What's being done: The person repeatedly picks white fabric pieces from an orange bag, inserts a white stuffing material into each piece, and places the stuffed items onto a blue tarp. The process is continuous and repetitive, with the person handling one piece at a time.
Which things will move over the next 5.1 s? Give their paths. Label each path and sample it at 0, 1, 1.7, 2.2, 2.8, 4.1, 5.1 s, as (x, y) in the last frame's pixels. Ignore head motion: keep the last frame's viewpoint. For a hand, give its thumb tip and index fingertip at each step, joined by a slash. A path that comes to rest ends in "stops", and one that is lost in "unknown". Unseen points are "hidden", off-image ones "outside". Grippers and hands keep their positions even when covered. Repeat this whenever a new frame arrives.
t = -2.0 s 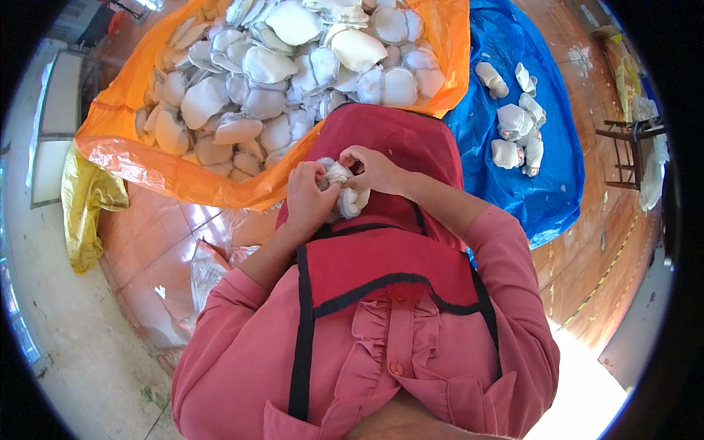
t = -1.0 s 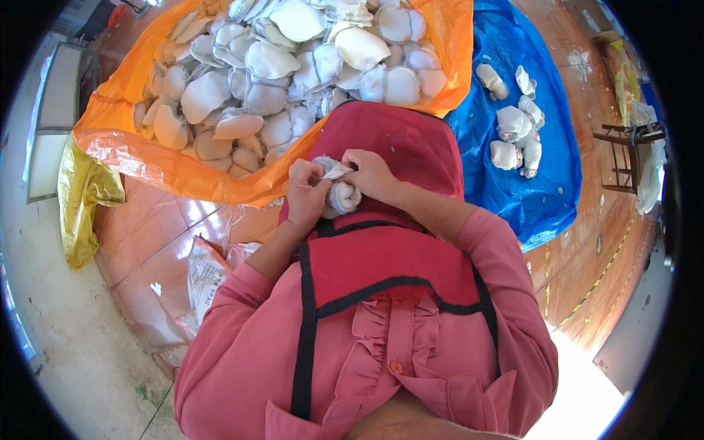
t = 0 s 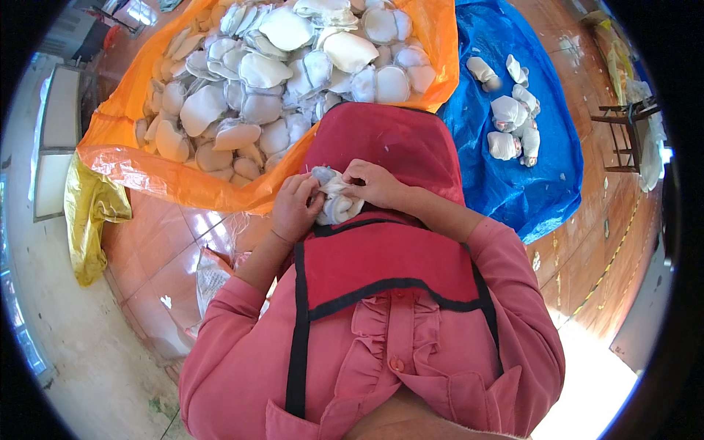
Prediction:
white fabric plush toy shell: (336, 196) (342, 181) (345, 185) (346, 186) (349, 186) (351, 184) (337, 146)
left hand: (320, 195)/(315, 183) (328, 170)/(331, 161) (331, 175)/(323, 164) (332, 184)/(325, 176) (337, 183)/(329, 167) (336, 188)/(332, 176) (346, 155)/(326, 133)
right hand: (345, 194)/(347, 185) (344, 171)/(348, 156) (348, 175)/(347, 154) (346, 170)/(349, 163) (346, 174)/(344, 160) (349, 157)/(342, 148) (350, 128)/(341, 111)

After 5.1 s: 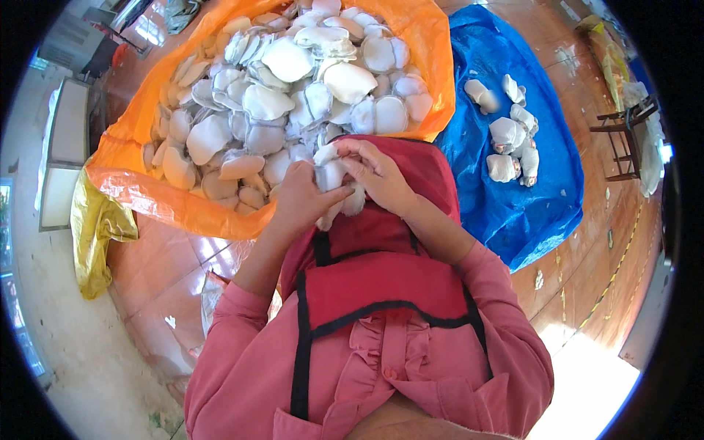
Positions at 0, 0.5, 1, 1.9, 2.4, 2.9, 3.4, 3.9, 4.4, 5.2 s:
white fabric plush toy shell: (334, 181) (343, 213) (349, 225) (345, 245) (349, 243) (348, 250) (346, 242) (345, 245) (348, 241) (349, 236)
left hand: (343, 190)/(324, 168) (328, 204)/(339, 181) (331, 222)/(343, 200) (325, 215)/(336, 217) (342, 219)/(340, 211) (332, 261)/(348, 232) (332, 259)/(346, 220) (324, 271)/(348, 225) (331, 266)/(344, 226) (340, 239)/(330, 216)
right hand: (347, 164)/(338, 147) (356, 183)/(338, 177) (361, 195)/(350, 189) (349, 217)/(344, 217) (352, 227)/(342, 210) (368, 255)/(352, 240) (369, 265)/(346, 229) (368, 265)/(350, 233) (370, 258)/(351, 234) (361, 252)/(357, 224)

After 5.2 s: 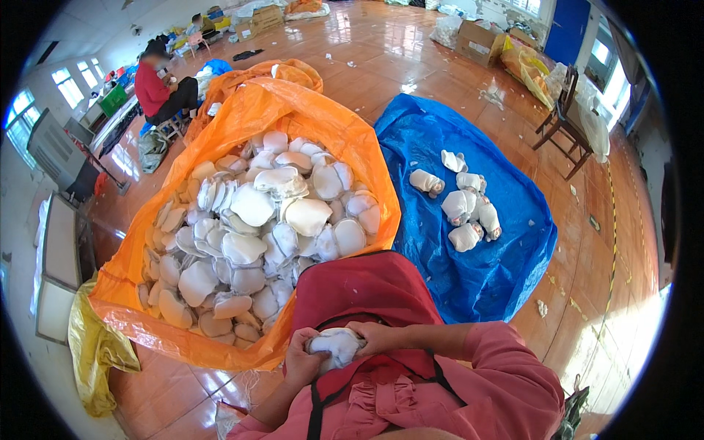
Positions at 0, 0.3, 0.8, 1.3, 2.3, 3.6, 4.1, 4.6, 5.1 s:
white fabric plush toy shell: (338, 348) (337, 347) (332, 349) (336, 343) (335, 342) (324, 321) (332, 324) (329, 327) (326, 329)
left hand: (331, 352)/(317, 336) (327, 349)/(316, 335) (325, 359)/(315, 337) (336, 360)/(330, 333) (333, 354)/(323, 331) (315, 317)/(308, 305) (319, 324)/(315, 315) (317, 329)/(313, 322) (315, 324)/(309, 318)
right hand: (352, 358)/(343, 337) (353, 358)/(342, 340) (347, 361)/(337, 339) (346, 354)/(329, 335) (342, 348)/(335, 337) (332, 306)/(325, 296) (340, 318)/(335, 309) (335, 320)/(331, 310) (330, 317)/(324, 308)

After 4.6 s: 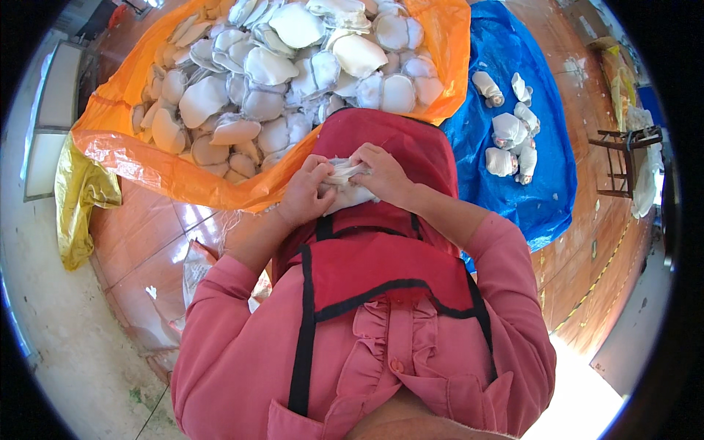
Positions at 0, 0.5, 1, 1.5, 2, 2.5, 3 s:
left hand: (332, 183)/(331, 174) (331, 176)/(327, 166) (332, 175)/(328, 162) (337, 168)/(334, 161) (335, 159)/(334, 154) (326, 191)/(329, 167) (336, 174)/(334, 152)
right hand: (355, 180)/(356, 166) (351, 174)/(347, 160) (348, 172)/(350, 163) (349, 168)/(354, 157) (352, 177)/(350, 152) (349, 177)/(349, 158) (351, 170)/(355, 151)

